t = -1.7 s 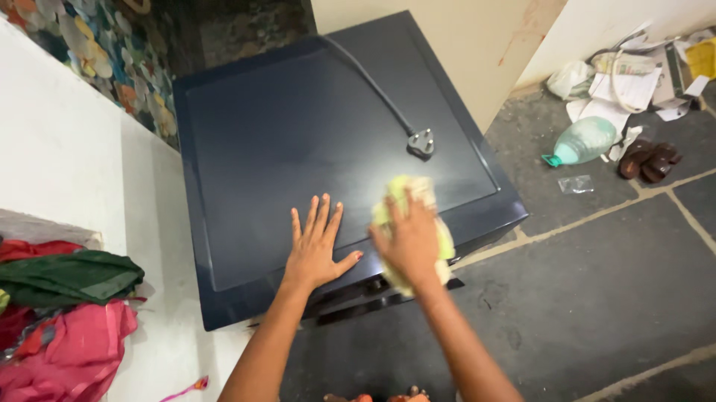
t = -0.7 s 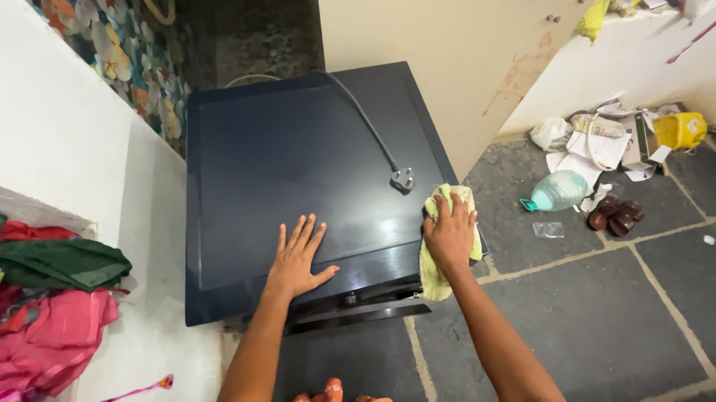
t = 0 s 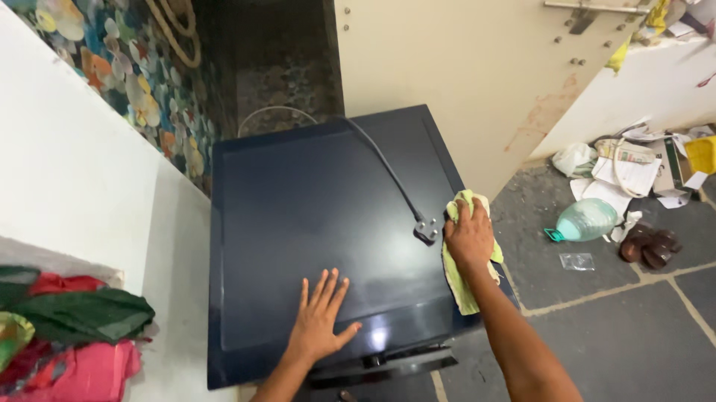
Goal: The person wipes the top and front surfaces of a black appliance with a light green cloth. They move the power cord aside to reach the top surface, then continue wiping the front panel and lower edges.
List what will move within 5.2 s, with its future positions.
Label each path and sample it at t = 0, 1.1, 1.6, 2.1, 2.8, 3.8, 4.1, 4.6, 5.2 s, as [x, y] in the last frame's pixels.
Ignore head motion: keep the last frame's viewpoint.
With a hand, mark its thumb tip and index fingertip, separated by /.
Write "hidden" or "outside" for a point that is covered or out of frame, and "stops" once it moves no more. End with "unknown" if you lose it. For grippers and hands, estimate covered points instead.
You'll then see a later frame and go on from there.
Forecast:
light green cloth: [468, 246] [462, 240] [464, 216] [451, 199] [444, 194] [444, 197] [435, 208] [409, 226] [391, 189]
grey power plug with cord: [425, 231] [425, 231] [433, 224] [430, 234] [329, 286] [306, 297] stops
left hand: [359, 324]/[344, 278] [396, 278]/[381, 256] [441, 234]/[429, 214] [437, 239]/[423, 230] [337, 289]/[318, 277] [317, 300]/[296, 279] [350, 258]/[331, 243] [354, 221]/[342, 200] [343, 214]/[313, 203]
right hand: [449, 221]/[459, 201] [440, 218]/[451, 197] [441, 197]/[449, 176] [429, 179]/[435, 159] [421, 174]/[424, 156] [422, 177]/[424, 160] [404, 193]/[406, 171] [385, 239]/[371, 217] [361, 185]/[361, 164]

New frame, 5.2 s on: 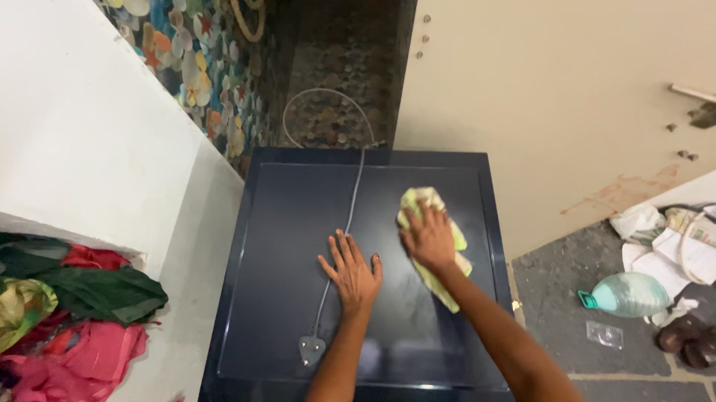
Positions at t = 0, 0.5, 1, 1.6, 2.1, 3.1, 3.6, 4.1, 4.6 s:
light green cloth: [432, 243] [406, 221] [423, 204] [479, 223] [483, 284] [432, 183] [399, 244] [481, 272] [484, 230]
right hand: [401, 229]/[406, 206] [380, 213]/[376, 190] [396, 194]/[395, 174] [459, 197]/[471, 177] [455, 261]/[466, 234] [406, 163]/[413, 141] [370, 241]/[367, 214] [457, 251]/[464, 226] [461, 204]/[472, 183]

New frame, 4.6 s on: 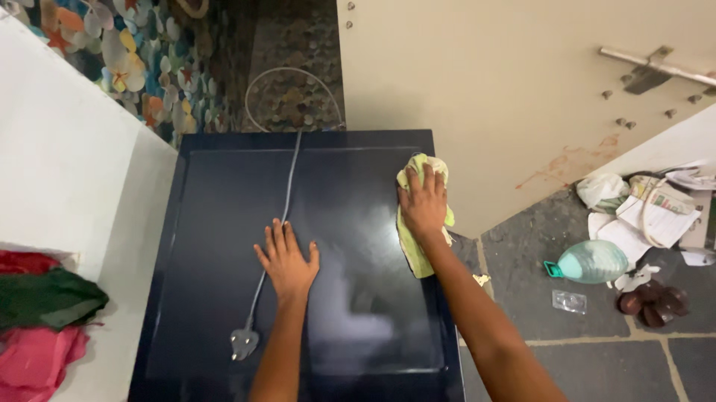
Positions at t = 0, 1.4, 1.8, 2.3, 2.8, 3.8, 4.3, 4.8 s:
light green cloth: [423, 214] [438, 284] [444, 229] [446, 205] [456, 258] [467, 300] [431, 197] [423, 196]
left hand: [311, 244]/[284, 224] [401, 272]/[393, 244] [407, 275]/[400, 247] [413, 278]/[404, 252] [426, 301]/[400, 284] [434, 307]/[406, 288] [452, 263]/[430, 236] [454, 265]/[427, 236]
right hand: [400, 189]/[409, 167] [419, 257]/[434, 231] [423, 208]/[432, 182] [427, 191]/[436, 163] [439, 252]/[437, 233] [454, 285]/[466, 251] [422, 177]/[441, 148] [428, 171]/[426, 162]

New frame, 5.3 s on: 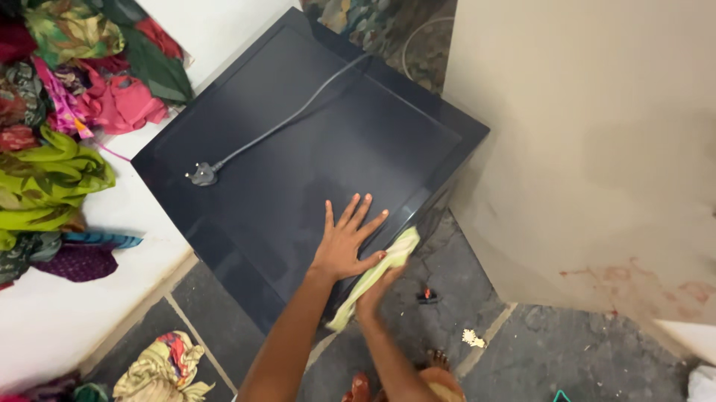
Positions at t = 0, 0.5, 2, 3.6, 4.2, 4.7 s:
light green cloth: [376, 271] [340, 313] [445, 184] [415, 184] [411, 233] hidden
left hand: [389, 255]/[389, 208] [389, 249]/[392, 206] [382, 251]/[383, 206] [338, 292]/[324, 267] [312, 308]/[313, 294] [292, 288]/[296, 277]
right hand: [382, 264]/[402, 254] [351, 304]/[370, 287] [449, 180]/[470, 166] [415, 203]/[409, 183] [411, 243]/[413, 230] unknown

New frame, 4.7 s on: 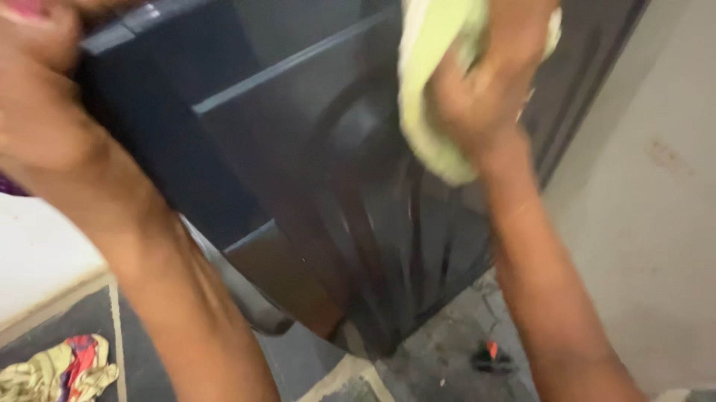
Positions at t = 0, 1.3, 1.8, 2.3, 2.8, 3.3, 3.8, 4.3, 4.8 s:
light green cloth: hidden [374, 219] [398, 309] [392, 272] [408, 250] [420, 274] [483, 189] [460, 283] [549, 156]
left hand: [14, 72]/[73, 74] [309, 217]/[202, 176] [326, 297]/[301, 270] [368, 328]/[318, 326] [364, 321]/[315, 316] [361, 316]/[310, 315] [357, 313]/[301, 317] [355, 309]/[297, 315] [355, 312]/[288, 317]

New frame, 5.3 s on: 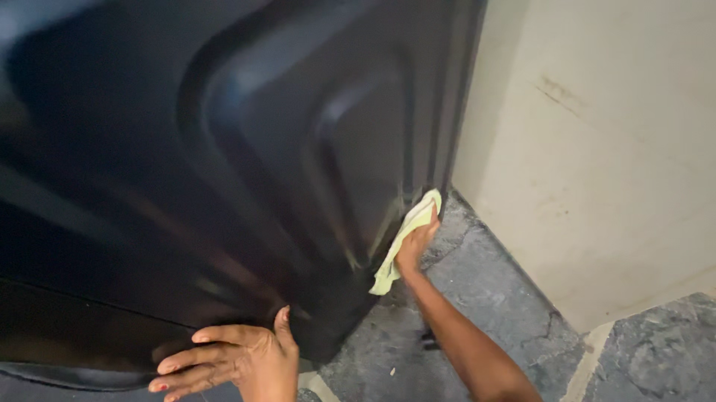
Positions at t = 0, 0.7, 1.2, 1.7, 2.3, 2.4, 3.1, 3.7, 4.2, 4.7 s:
light green cloth: [405, 234] [433, 81] [422, 223] [366, 273] [348, 260] [357, 271] [398, 153] [407, 158] [397, 241] [361, 326]
left hand: [287, 309]/[197, 339] [287, 311]/[188, 352] [291, 300]/[194, 349] [287, 302]/[190, 341] [282, 331]/[192, 324] [279, 336]/[188, 322] [296, 311]/[211, 316] [293, 306]/[214, 325] [298, 305]/[226, 326] [301, 307]/[238, 318]
right hand: [418, 221]/[436, 198] [445, 61]/[480, 24] [445, 195]/[431, 191] [366, 273]/[389, 241] [340, 282]/[341, 263] [355, 290]/[356, 265] [394, 176]/[405, 126] [402, 177]/[421, 141] [408, 223]/[425, 209] [357, 325]/[378, 293]

